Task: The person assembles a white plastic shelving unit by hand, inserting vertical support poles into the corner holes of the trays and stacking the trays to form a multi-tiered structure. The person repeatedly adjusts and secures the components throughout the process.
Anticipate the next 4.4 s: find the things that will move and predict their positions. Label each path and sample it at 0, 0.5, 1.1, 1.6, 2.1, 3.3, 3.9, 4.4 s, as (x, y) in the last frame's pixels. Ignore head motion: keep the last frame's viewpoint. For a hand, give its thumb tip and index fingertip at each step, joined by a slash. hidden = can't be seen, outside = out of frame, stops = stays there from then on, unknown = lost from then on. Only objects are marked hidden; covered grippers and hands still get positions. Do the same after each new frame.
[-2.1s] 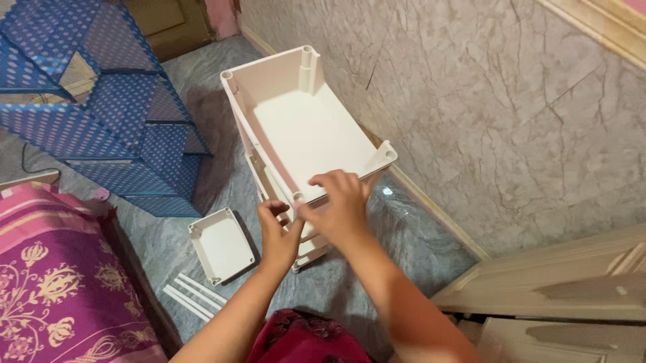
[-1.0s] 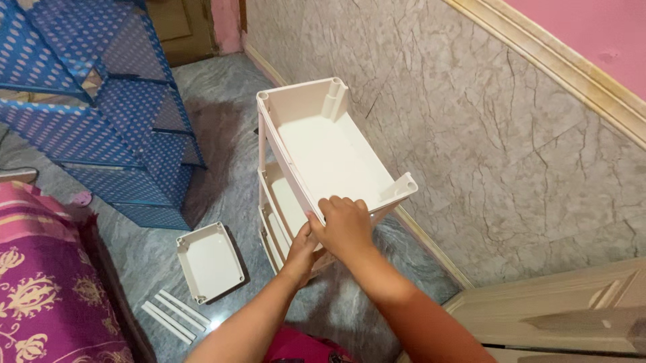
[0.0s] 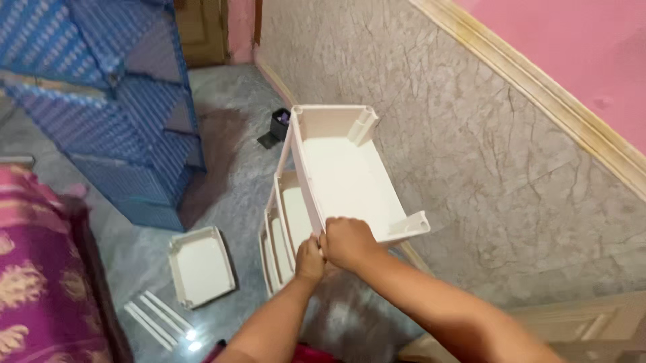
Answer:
white open-front plastic tray: (348, 176) (345, 177) (348, 180) (351, 182) (347, 204) (360, 194) stops
white tiered shelving unit with poles: (293, 227) (299, 228) (312, 245) (319, 257) (299, 276) (315, 267) (312, 282) (307, 286)
left hand: (316, 234)/(318, 242) (308, 227)/(323, 242) (318, 265)/(319, 255) (319, 258)/(319, 248) (311, 270)/(312, 265) (309, 256)/(313, 252) (310, 261)/(316, 254) (305, 263)/(311, 254)
right hand: (321, 238)/(331, 235) (352, 251)/(359, 256) (322, 248)/(318, 253) (317, 227)/(316, 226) (317, 242)/(319, 234) (318, 230)/(318, 234) (313, 232)/(307, 232) (307, 227)/(302, 227)

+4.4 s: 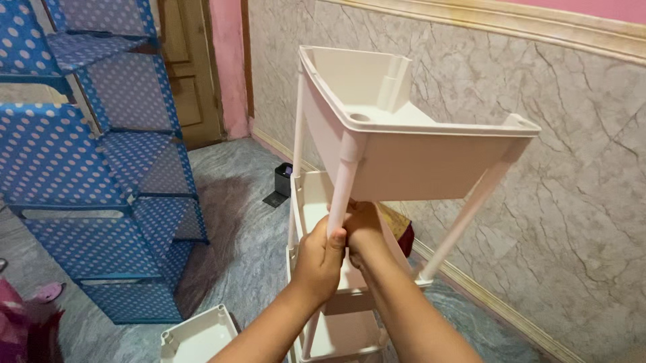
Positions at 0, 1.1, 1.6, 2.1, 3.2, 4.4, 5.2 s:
white open-front plastic tray: (399, 126) (400, 121) (366, 118) (349, 116) (397, 116) (385, 118) (387, 119)
white tiered shelving unit with poles: (353, 277) (364, 270) (348, 271) (326, 270) (357, 272) (343, 260) (352, 274)
left hand: (341, 229)/(348, 227) (334, 230)/(336, 245) (316, 226)/(301, 219) (387, 188)/(392, 188) (308, 232)/(321, 232) (275, 149)/(279, 169) (293, 215)/(292, 233)
right hand: (334, 211)/(327, 214) (464, 204)/(481, 211) (432, 189)/(422, 202) (406, 190)/(394, 202) (494, 162)/(471, 197) (374, 186)/(377, 194) (422, 169)/(414, 181)

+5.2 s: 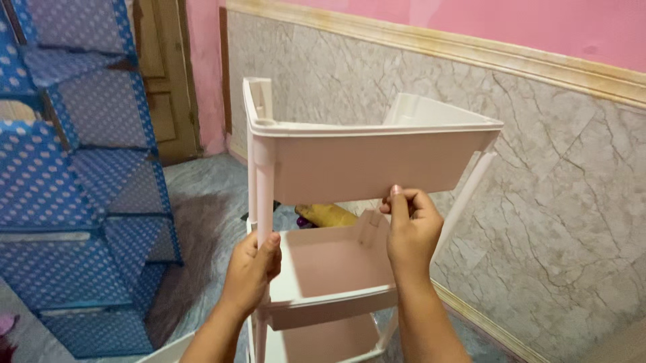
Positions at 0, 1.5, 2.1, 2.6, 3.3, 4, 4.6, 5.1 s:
white open-front plastic tray: (363, 143) (372, 157) (370, 157) (375, 155) (379, 157) (372, 142) (369, 140) (349, 142)
white tiered shelving unit with poles: (333, 292) (360, 269) (357, 270) (359, 265) (361, 262) (353, 265) (332, 276) (339, 268)
left hand: (274, 236)/(273, 254) (301, 241)/(312, 246) (302, 239)/(311, 248) (309, 240)/(317, 243) (311, 248)/(315, 240) (304, 238)/(312, 231) (256, 180)/(258, 180) (275, 220)/(285, 237)
right hand: (396, 190)/(389, 201) (306, 236)/(301, 248) (300, 211)/(299, 214) (305, 208)/(305, 204) (313, 225)/(309, 225) (309, 206)/(300, 210) (341, 227)/(330, 213) (395, 208)/(395, 215)

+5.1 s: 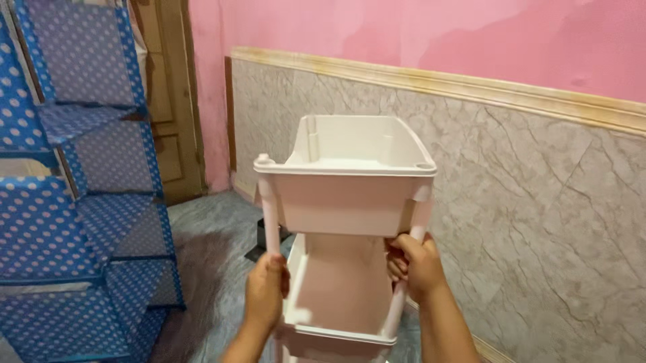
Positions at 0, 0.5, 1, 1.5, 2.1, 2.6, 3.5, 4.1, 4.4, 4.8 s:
white open-front plastic tray: (345, 173) (378, 187) (381, 178) (376, 180) (378, 176) (385, 182) (372, 174) (378, 180) (383, 179) (386, 172)
white tiered shelving unit with poles: (341, 302) (371, 325) (364, 327) (354, 325) (353, 321) (360, 321) (356, 311) (353, 311) (357, 310) (351, 314)
left hand: (275, 254)/(285, 270) (331, 276)/(333, 289) (332, 257)/(339, 273) (332, 256)/(344, 274) (337, 255)/(345, 276) (338, 254)/(353, 269) (354, 267)/(363, 288) (355, 265)/(364, 285) (347, 270)/(354, 305) (349, 278)/(355, 308)
right hand: (395, 237)/(395, 244) (445, 237)/(451, 229) (374, 258)/(381, 274) (344, 239)/(344, 242) (349, 235)/(344, 246) (359, 238)/(352, 246) (333, 188)/(356, 202) (369, 250)/(366, 258) (356, 241)/(356, 241) (356, 230)/(358, 229)

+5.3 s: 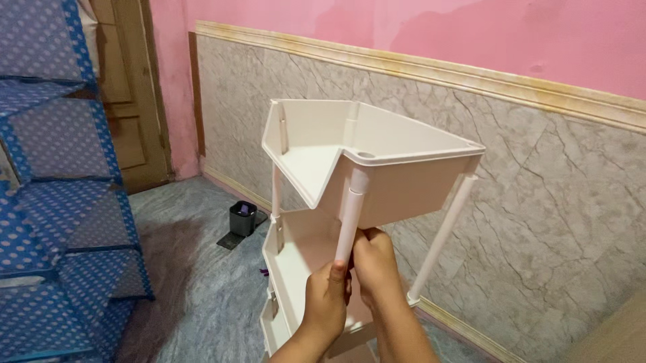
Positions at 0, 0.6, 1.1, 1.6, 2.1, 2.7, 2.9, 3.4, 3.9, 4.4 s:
white open-front plastic tray: (363, 161) (361, 152) (344, 147) (361, 159) (380, 169) (374, 168) (374, 166) (383, 172) (387, 161) (373, 179)
white tiered shelving unit with poles: (338, 292) (331, 279) (329, 280) (338, 293) (345, 304) (354, 308) (348, 300) (353, 306) (349, 308) (344, 306)
left hand: (336, 263)/(349, 287) (265, 199)/(248, 182) (257, 186)/(259, 190) (270, 223)/(275, 229) (320, 247)/(336, 260) (344, 250)/(351, 269) (345, 245)/(352, 266) (347, 247)/(345, 241) (354, 252)/(344, 238) (343, 250)/(334, 238)
right hand: (352, 226)/(345, 234) (372, 232)/(377, 230) (402, 211)/(408, 217) (428, 202)/(456, 195) (327, 211)/(376, 172) (336, 179)/(369, 182) (389, 208)/(404, 203) (351, 237)/(350, 242) (357, 219)/(350, 223) (385, 250)/(387, 246)

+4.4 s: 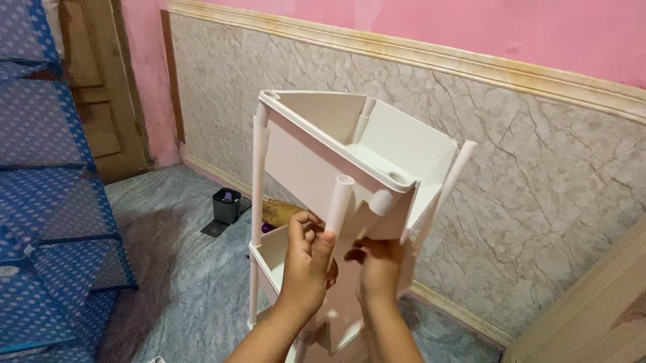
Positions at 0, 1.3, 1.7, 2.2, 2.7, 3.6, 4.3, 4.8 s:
white open-front plastic tray: (358, 163) (342, 62) (215, 10) (118, 173) (81, 267) outside outside outside
white tiered shelving unit with poles: (331, 287) (327, 267) stops
left hand: (329, 232)/(321, 221) (282, 183)/(245, 139) (117, 179)/(66, 75) (190, 268)/(128, 239) outside outside outside outside
right hand: (370, 233)/(372, 228) (375, 145)/(408, 104) (288, 145)/(326, 90) (162, 274)/(197, 228) outside/(182, 288) (235, 357)/(234, 351) outside outside

